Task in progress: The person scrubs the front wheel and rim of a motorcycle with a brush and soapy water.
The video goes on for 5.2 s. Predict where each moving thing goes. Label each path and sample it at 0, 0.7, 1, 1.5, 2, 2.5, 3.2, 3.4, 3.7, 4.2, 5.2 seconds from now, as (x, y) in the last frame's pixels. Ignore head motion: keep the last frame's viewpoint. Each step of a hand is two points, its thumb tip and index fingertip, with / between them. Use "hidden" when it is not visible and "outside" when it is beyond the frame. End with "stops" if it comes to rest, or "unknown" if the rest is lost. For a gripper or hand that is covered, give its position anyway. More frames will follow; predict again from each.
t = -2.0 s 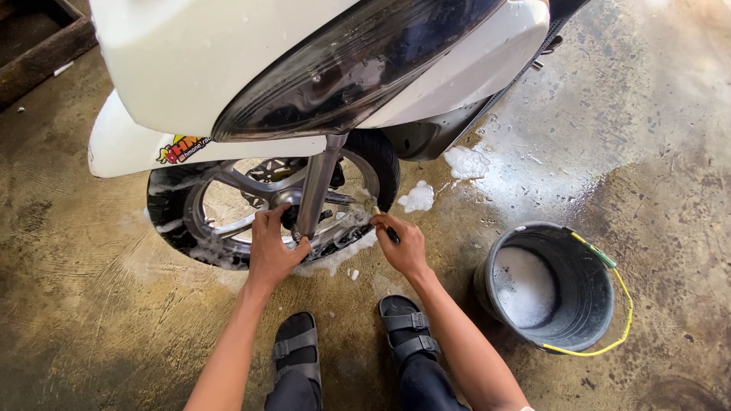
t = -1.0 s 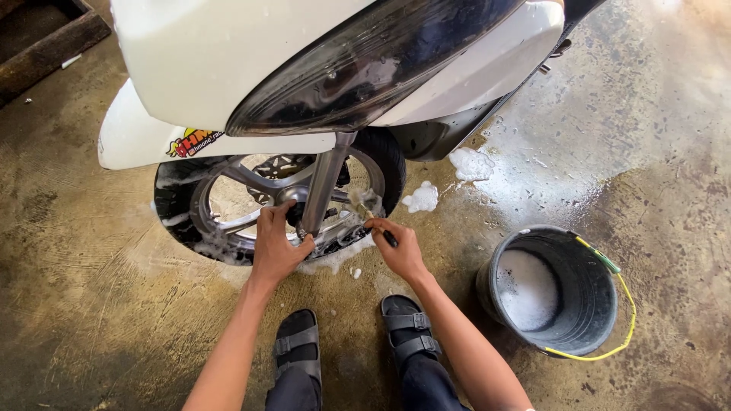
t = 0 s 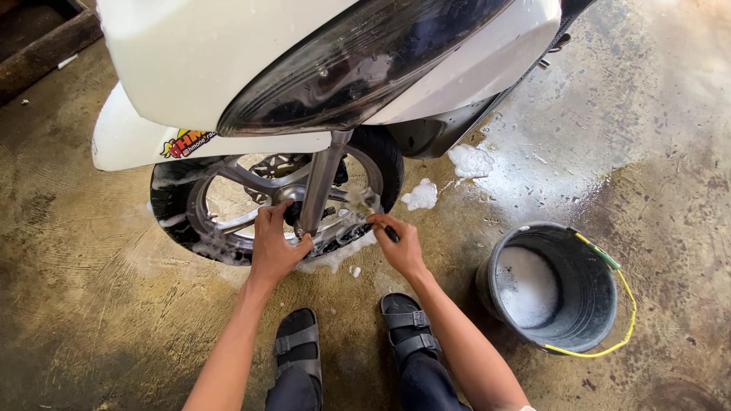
small brush with black handle: (379, 218) (379, 218) (378, 218) (370, 221) (377, 219) (373, 221) (369, 217) (359, 226) (365, 223) (376, 214) (364, 212)
right hand: (379, 229)/(368, 223) (378, 233)/(368, 225) (379, 232)/(370, 224) (373, 238)/(364, 233) (378, 236)/(370, 230) (376, 235)/(364, 229) (372, 233)/(361, 226) (363, 238)/(352, 233) (372, 239)/(362, 233) (375, 224)/(365, 219) (365, 222)/(355, 217)

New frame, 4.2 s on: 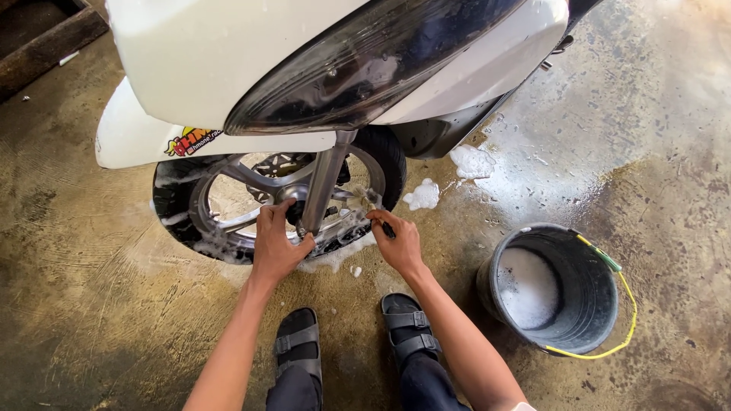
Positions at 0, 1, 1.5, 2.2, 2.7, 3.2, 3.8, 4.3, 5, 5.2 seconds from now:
small brush with black handle: (378, 213) (366, 211) (361, 201) (356, 206) (360, 202) (361, 206) (365, 204) (360, 207) (360, 208) (365, 199)
right hand: (377, 223)/(366, 218) (367, 222)/(357, 217) (363, 210)/(352, 204) (356, 214)/(346, 208) (361, 211)/(349, 206) (361, 214)/(351, 208) (365, 211)/(353, 202) (359, 216)/(347, 205) (362, 218)/(349, 206) (368, 210)/(355, 198)

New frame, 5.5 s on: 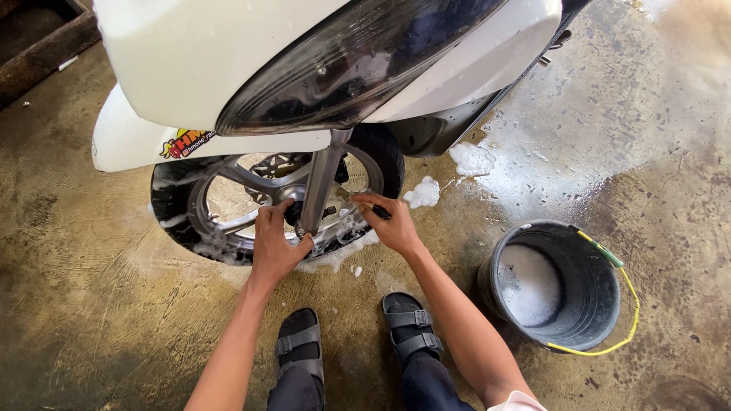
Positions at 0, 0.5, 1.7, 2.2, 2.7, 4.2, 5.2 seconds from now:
small brush with black handle: (363, 202) (364, 202) (367, 203) (381, 209) (382, 221) (379, 220) (374, 237)
right hand: (365, 211)/(350, 199) (365, 210)/(353, 198) (371, 209)/(359, 203) (386, 217)/(375, 208) (385, 234)/(375, 227) (388, 239)/(377, 229) (383, 254)/(374, 246)

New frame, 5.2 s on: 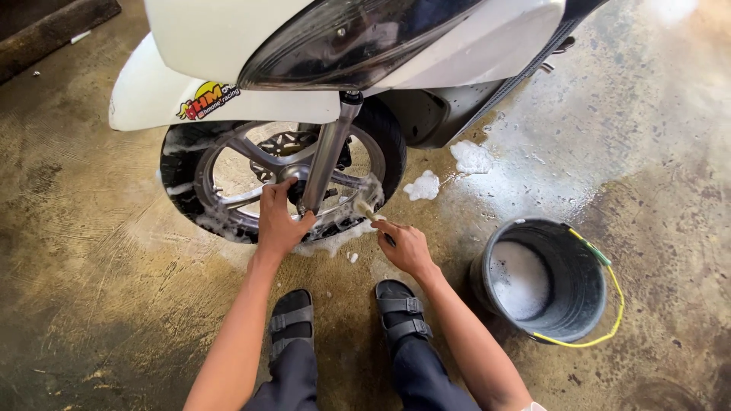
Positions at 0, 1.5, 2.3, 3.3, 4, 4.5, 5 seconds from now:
small brush with black handle: (375, 220) (521, 273) (517, 209) (394, 195) (405, 181) (386, 175) (387, 196)
left hand: (312, 212)/(296, 177) (458, 278)/(463, 265) (355, 274)/(364, 239) (337, 226)/(347, 186) (332, 183)/(322, 156) (327, 173)/(318, 154) (309, 183)/(309, 159)
right hand: (382, 237)/(374, 229) (522, 280)/(515, 271) (512, 220)/(506, 207) (397, 205)/(396, 201) (409, 195)/(405, 190) (391, 186)/(384, 178) (386, 203)/(385, 199)

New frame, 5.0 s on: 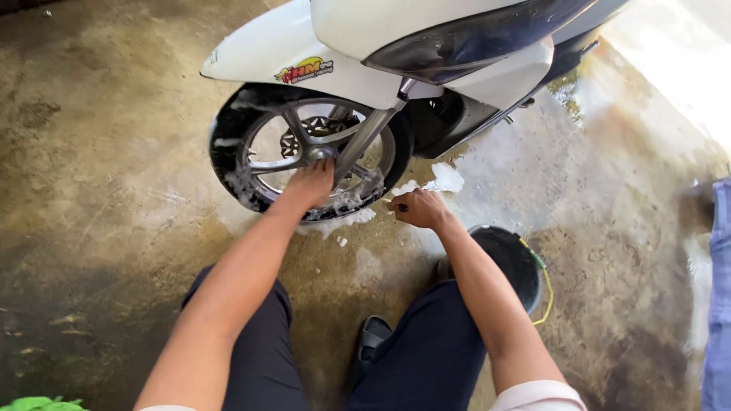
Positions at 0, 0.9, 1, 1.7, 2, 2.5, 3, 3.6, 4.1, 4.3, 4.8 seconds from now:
left hand: (325, 183)/(327, 162) (320, 200)/(322, 177) (321, 201)/(323, 179) (322, 207)/(324, 179) (322, 205)/(326, 179) (325, 211)/(327, 179) (325, 205)/(327, 179) (333, 202)/(321, 179) stops

